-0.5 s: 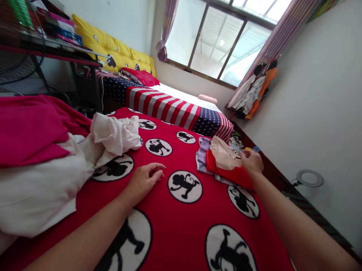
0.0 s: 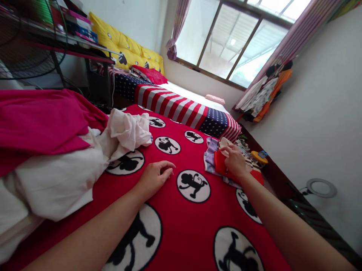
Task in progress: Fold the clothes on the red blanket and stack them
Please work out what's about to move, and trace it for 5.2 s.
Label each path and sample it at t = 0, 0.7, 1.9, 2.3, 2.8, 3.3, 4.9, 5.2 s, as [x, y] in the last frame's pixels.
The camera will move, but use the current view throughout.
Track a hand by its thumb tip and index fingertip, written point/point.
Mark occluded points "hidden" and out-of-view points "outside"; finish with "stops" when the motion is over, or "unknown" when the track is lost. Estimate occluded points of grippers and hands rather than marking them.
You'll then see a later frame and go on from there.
magenta garment: [44, 123] [44, 123] [44, 123] [44, 123] [44, 123] [44, 123] [55, 124] [40, 104]
left hand: [173, 170]/[176, 169] [173, 169]/[177, 169] [173, 170]/[177, 169] [175, 170]/[176, 169] [175, 170]/[176, 169] [175, 169]/[175, 168] [68, 130]/[56, 115] outside
right hand: [228, 156]/[222, 152] [223, 156]/[225, 156] [240, 143]/[239, 143] [209, 156]/[216, 153] [235, 165]/[241, 165] [227, 189]/[229, 176] outside outside

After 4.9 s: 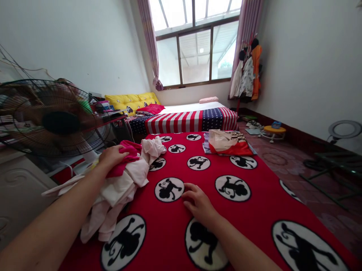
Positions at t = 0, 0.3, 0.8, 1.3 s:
magenta garment: [123, 157] [119, 149] [215, 185] [211, 201]
left hand: [131, 154]/[125, 151] [115, 139]/[111, 138] [204, 167]/[205, 162] [195, 178]/[197, 172]

